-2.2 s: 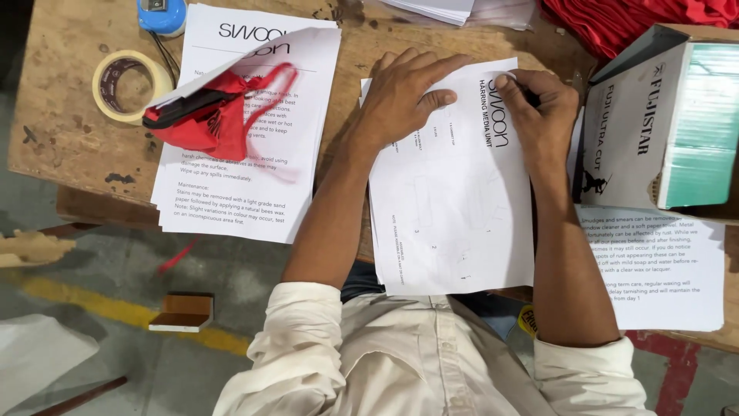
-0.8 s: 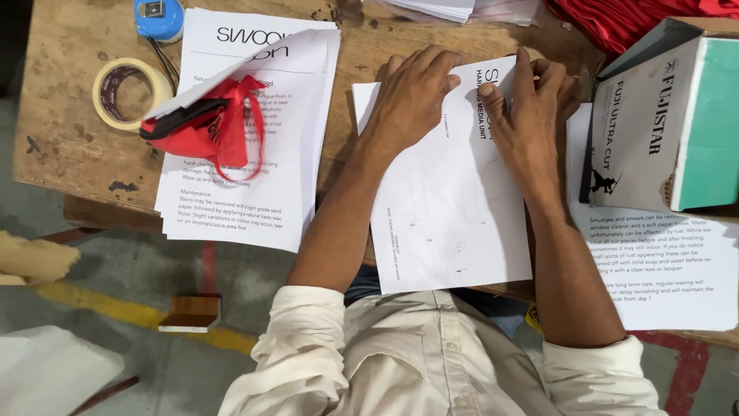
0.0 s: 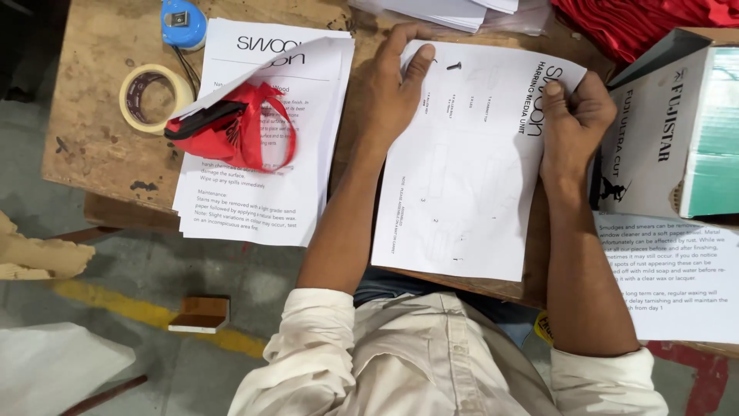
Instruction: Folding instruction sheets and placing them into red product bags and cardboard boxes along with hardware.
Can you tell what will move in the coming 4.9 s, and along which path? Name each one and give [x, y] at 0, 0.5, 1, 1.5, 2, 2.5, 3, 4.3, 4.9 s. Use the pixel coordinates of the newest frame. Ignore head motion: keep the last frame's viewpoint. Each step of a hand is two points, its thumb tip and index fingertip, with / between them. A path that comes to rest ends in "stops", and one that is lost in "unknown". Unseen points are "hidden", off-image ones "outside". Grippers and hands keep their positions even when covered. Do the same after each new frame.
white instruction sheets: [471, 162] [471, 157] [467, 131] [487, 125] [494, 122] [512, 144] [499, 250] [466, 223] [448, 232]
left hand: [433, 50]/[424, 39] [428, 52]/[433, 35] [389, 33]/[388, 18] [390, 39]/[388, 23] [391, 35]/[388, 23] [361, 88]/[362, 81] [387, 240]/[371, 210] [414, 255]/[414, 224] [406, 254]/[400, 216]
right hand: [549, 79]/[550, 84] [544, 79]/[550, 82] [508, 184]/[529, 142] [561, 195]/[598, 175] [505, 212]/[516, 197] [544, 211]/[578, 185] [578, 247]/[671, 204] [430, 220]/[444, 158] [427, 214]/[437, 169]

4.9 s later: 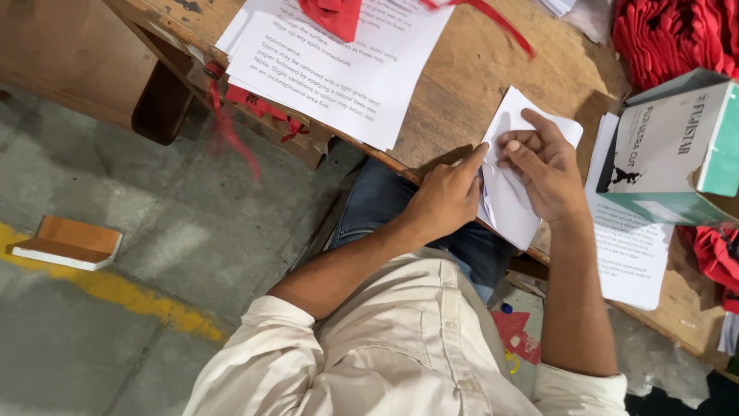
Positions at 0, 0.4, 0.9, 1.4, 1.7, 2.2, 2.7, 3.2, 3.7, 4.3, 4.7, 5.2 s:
white instruction sheets: [522, 168] [552, 152] [554, 151] [559, 151] [562, 153] [588, 164] [609, 224] [604, 177] [610, 155] [619, 151] [574, 155] [545, 153]
left hand: [478, 180]/[482, 142] [489, 171]/[500, 158] [490, 180]/[497, 153] [494, 172]/[498, 138] [497, 169]/[499, 141] [489, 189]/[519, 145] [494, 166]/[523, 155] [498, 156]/[526, 133] [545, 126]/[536, 119] [518, 120]/[539, 111] [499, 114]/[511, 93] [505, 126]/[556, 112]
right hand: [511, 145]/[513, 117] [510, 154]/[519, 131] [505, 174]/[514, 143] [483, 224]/[493, 189] [481, 225]/[489, 185] [572, 191]/[643, 170] [633, 237]/[632, 212] [614, 178]/[628, 174] [617, 166]/[637, 153] [673, 165]/outside [687, 160]/[727, 138] [597, 183]/[634, 155]

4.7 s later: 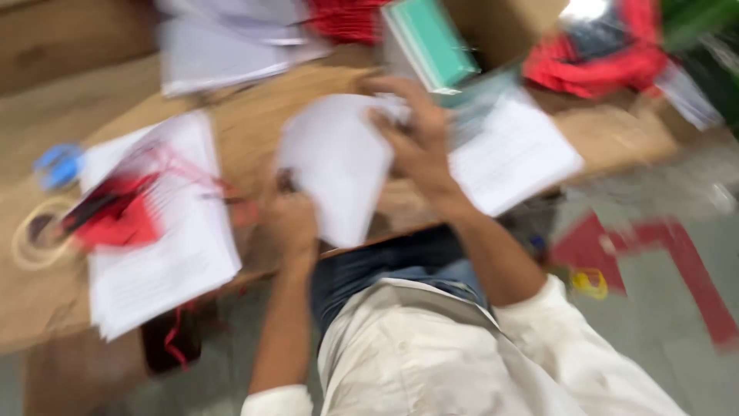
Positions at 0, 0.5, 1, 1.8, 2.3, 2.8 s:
white instruction sheets: [337, 162] [338, 169] [339, 171] [310, 145] [338, 166] [359, 179]
left hand: [289, 177]/[279, 161] [302, 178]/[320, 139] [306, 180]/[322, 145] [301, 211]/[314, 175] [310, 163]/[316, 136] [327, 154]/[327, 125]
right hand: [368, 115]/[369, 84] [389, 150]/[380, 118] [371, 179]/[363, 152] [356, 150]/[348, 117] [360, 164]/[368, 158] [377, 201]/[369, 190]

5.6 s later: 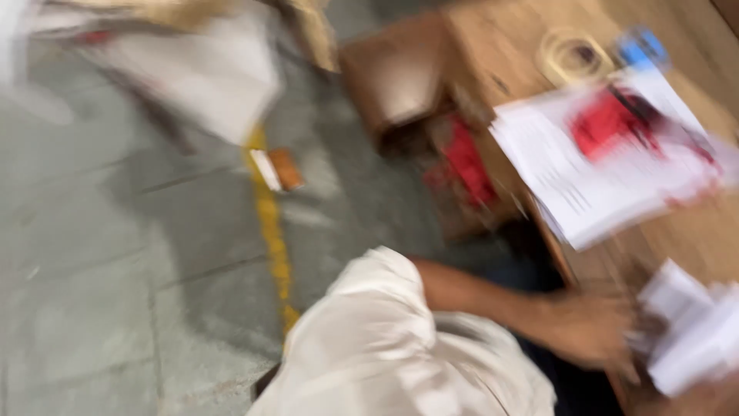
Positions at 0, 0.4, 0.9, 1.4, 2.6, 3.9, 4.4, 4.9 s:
white instruction sheets: [693, 329] [725, 332] [701, 314] [694, 313] [705, 324] [692, 315] [718, 339] [686, 349]
left hand: [619, 376]/[637, 360] [634, 356]/[669, 341] [636, 348]/[643, 322] [638, 350]/[646, 312] [669, 361]/[657, 340] [647, 341]/[705, 380] [686, 340]/[736, 377] [699, 311]/outside

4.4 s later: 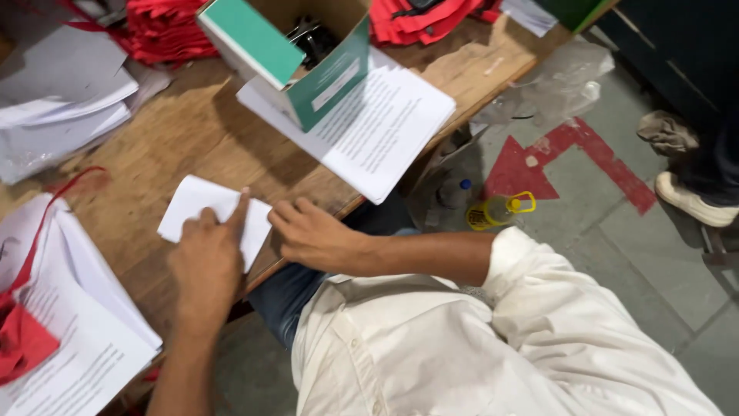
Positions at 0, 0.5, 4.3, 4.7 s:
white instruction sheets: [215, 220] [246, 218] [259, 163] [266, 146]
left hand: [227, 239]/[249, 192] [212, 207]/[213, 166] [239, 189]/[222, 170] [260, 167]/[250, 146]
right hand: [302, 249]/[304, 238] [286, 243]/[288, 237] unknown

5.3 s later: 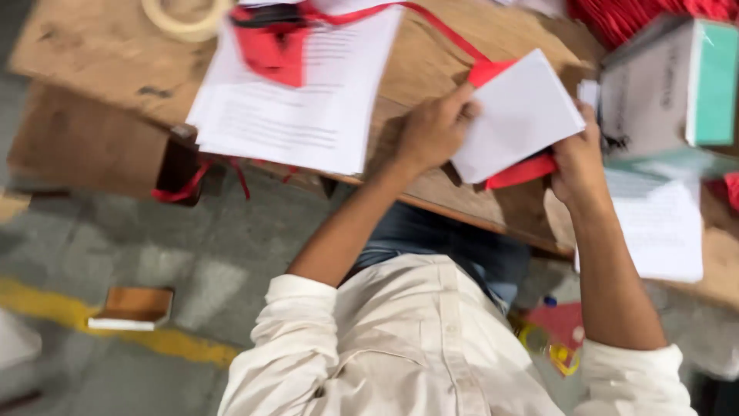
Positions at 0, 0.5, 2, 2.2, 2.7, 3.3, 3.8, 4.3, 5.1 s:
white instruction sheets: [517, 118] [531, 142] [586, 86] [581, 75] [566, 72] [549, 71] [543, 81] [545, 164] [538, 184]
red HARDWARE zip pouch: [514, 156] [494, 78] [487, 105] [491, 106] [487, 110] [494, 118] [486, 116] [473, 111] [490, 115]
left hand: [476, 106]/[474, 98] [500, 120]/[503, 106] [526, 149]/[521, 142] [516, 154]/[518, 148] [506, 152]/[514, 146] [499, 196]/[478, 179] [509, 166]/[510, 154] [486, 156]/[496, 143] [487, 163]/[505, 147]
right hand: [546, 119]/[549, 94] [529, 149]/[531, 128] [567, 125]/[591, 92] [585, 105]/[586, 80] [579, 124]/[571, 78] [566, 122]/[554, 81] [539, 114]/[547, 94] [550, 192]/[558, 165] [553, 191]/[557, 176]

